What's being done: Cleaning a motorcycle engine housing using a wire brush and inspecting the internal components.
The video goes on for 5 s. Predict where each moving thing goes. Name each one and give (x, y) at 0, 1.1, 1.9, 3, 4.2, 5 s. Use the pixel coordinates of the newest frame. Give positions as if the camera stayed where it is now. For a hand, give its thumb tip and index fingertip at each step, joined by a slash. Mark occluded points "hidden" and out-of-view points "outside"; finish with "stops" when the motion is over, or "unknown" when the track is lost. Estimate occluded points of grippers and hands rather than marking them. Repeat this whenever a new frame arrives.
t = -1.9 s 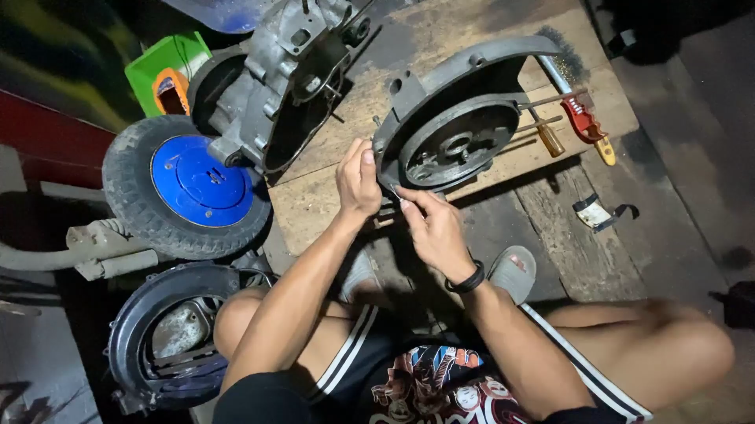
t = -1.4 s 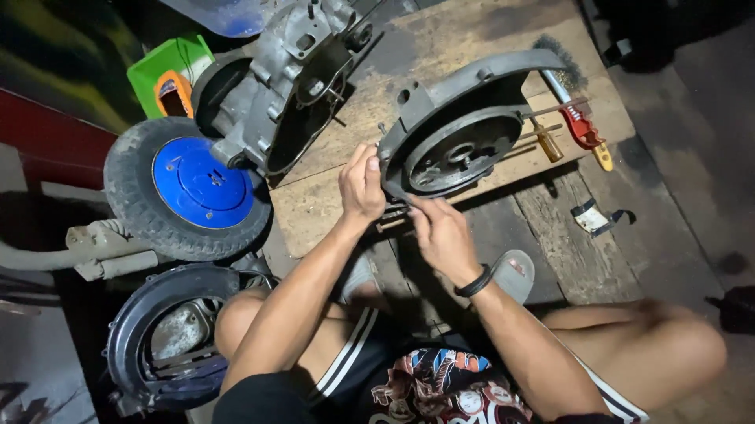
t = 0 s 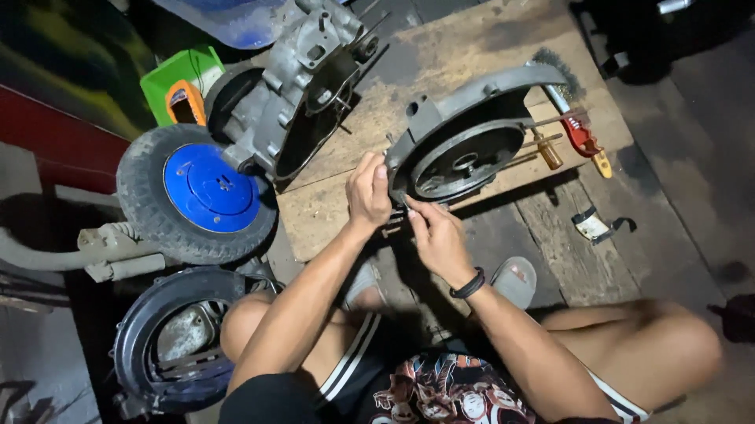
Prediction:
grey crankcase half with round flywheel housing: (464, 144) (490, 146) (482, 124) (464, 114) stops
small thin metal scraper blade: (402, 198) (503, 191) (461, 206) (491, 177) (515, 147) (488, 148)
left hand: (381, 166)/(391, 174) (424, 160)/(421, 159) (427, 123)/(427, 132) (398, 116)/(403, 137) (402, 123)/(403, 133) (414, 125)/(401, 133)
right hand: (412, 214)/(404, 199) (513, 204)/(509, 189) (469, 208)/(474, 208) (505, 184)/(516, 184) (525, 156)/(525, 149) (498, 154)/(507, 158)

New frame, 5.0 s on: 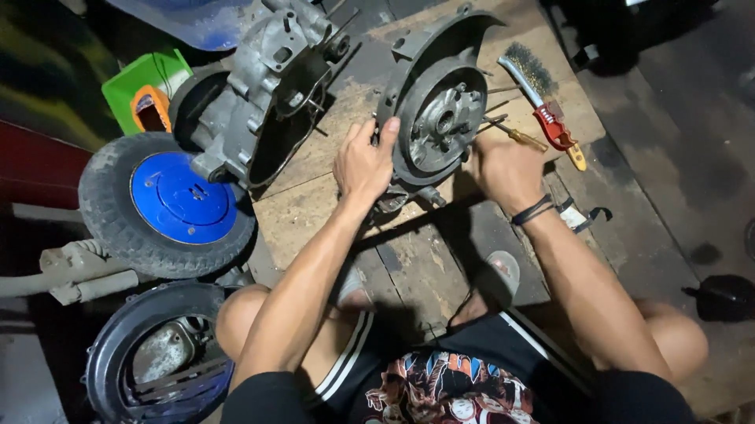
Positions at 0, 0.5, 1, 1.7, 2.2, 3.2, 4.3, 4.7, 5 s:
small thin metal scraper blade: (468, 147) (457, 163) (461, 162) (478, 140) (472, 150) (453, 170) (468, 167) (486, 147) (479, 146)
left hand: (395, 125)/(382, 134) (393, 127)/(381, 133) (394, 130)/(383, 135) (400, 131)/(385, 136) (400, 132)/(385, 136) (397, 139)/(382, 140) (403, 144)/(385, 138) stops
right hand: (478, 152)/(486, 156) (461, 168)/(470, 165) (469, 169)/(476, 166) (492, 155)/(500, 150) (482, 163)/(488, 161) (465, 173)/(463, 169) (476, 176)/(477, 171) (500, 160)/(502, 154) (490, 156)/(495, 154)

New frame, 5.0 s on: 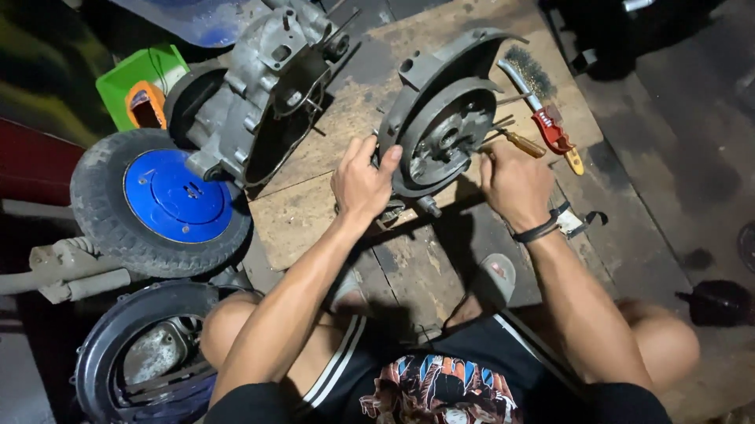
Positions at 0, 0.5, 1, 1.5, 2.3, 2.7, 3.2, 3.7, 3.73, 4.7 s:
grey crankcase half with round flywheel housing: (442, 125) (431, 117) (433, 121) (432, 117) (428, 116) (427, 119) stops
small thin metal scraper blade: (477, 150) (462, 160) (476, 125) (442, 166) (449, 147) (435, 162) (423, 164) (427, 168) (423, 171) (430, 163)
left hand: (401, 151)/(381, 140) (387, 143)/(375, 147) (391, 146)/(378, 146) (390, 141)/(377, 144) (380, 143)/(376, 146) (376, 144)/(374, 147) (377, 149)/(373, 151) (374, 149)/(370, 156) stops
right hand: (488, 160)/(493, 158) (473, 164)/(475, 160) (488, 136)/(485, 127) (447, 180)/(452, 172) (451, 171)/(450, 163) (445, 176)/(449, 167) (437, 172)/(434, 162) (441, 179)/(438, 171) (441, 178)/(438, 171) (443, 174)/(439, 163)

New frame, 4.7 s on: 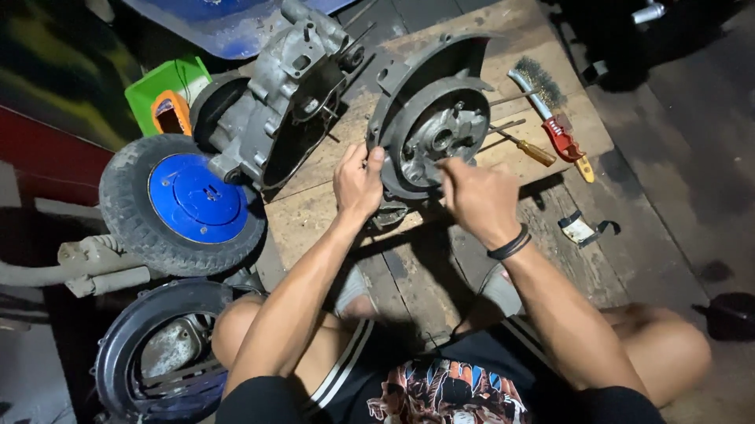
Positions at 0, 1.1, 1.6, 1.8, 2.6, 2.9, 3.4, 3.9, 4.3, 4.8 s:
small thin metal scraper blade: (438, 165) (452, 112) (474, 102) (480, 107) (482, 117) (487, 121) (476, 142) (480, 136) (465, 163) (452, 165)
left hand: (381, 150)/(381, 158) (387, 149)/(384, 157) (387, 149)/(383, 157) (377, 145)/(377, 159) (375, 146)/(373, 164) (373, 146)/(370, 166) (376, 145)/(370, 169) (384, 145)/(379, 163) (382, 145)/(379, 158) (393, 147)/(381, 154)
right hand: (450, 175)/(446, 165) (456, 122)/(455, 112) (490, 112)/(487, 104) (479, 127)/(481, 124) (488, 120)/(492, 125) (497, 129)/(499, 125) (485, 153)/(490, 146) (481, 149)/(490, 150) (469, 173)/(479, 172) (463, 178)/(467, 170)

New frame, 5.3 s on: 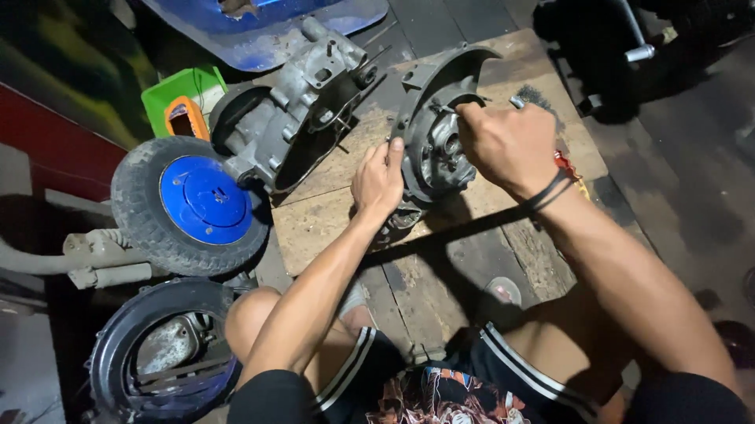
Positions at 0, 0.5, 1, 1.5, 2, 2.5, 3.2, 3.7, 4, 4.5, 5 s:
small thin metal scraper blade: (448, 110) (430, 121) (430, 143) (449, 127) (419, 167) (448, 131) (422, 175) (422, 167) (415, 172) (421, 165) (422, 172)
right hand: (467, 131)/(471, 120) (434, 141)/(443, 126) (436, 143)/(451, 149) (454, 133)/(465, 140) (422, 173)/(438, 179) (456, 130)/(468, 144) (431, 188)/(447, 187) (437, 168)/(441, 173) (430, 180)/(437, 185) (429, 166)/(443, 171) (445, 183)/(432, 172)

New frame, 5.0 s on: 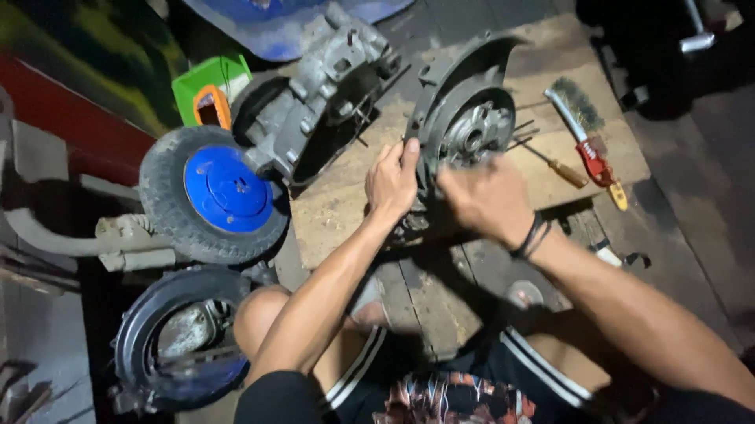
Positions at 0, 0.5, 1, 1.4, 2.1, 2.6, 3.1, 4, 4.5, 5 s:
grey crankcase half with round flywheel housing: (464, 125) (464, 126) (463, 126) (464, 126) (459, 142) (465, 145) (473, 148) (463, 138) (456, 131) (454, 129)
small thin metal scraper blade: (439, 172) (438, 155) (438, 164) (453, 151) (516, 98) (501, 117) (493, 140) (584, 105) (539, 136) (503, 156)
left hand: (415, 146)/(412, 160) (419, 143)/(414, 158) (419, 139)/(413, 156) (428, 148)/(412, 157) (405, 165)/(401, 173) (422, 174)/(407, 178) (432, 176)/(411, 177) (414, 167)/(410, 166) (414, 161)/(404, 167) (417, 159)/(405, 160)
right hand: (462, 185)/(449, 173) (461, 175)/(456, 169) (453, 176)/(458, 178) (463, 153)/(475, 151) (535, 101)/(545, 103) (510, 129)/(522, 130) (506, 148)/(516, 151) (602, 112)/(602, 110) (553, 147)/(554, 134) (520, 160)/(519, 159)

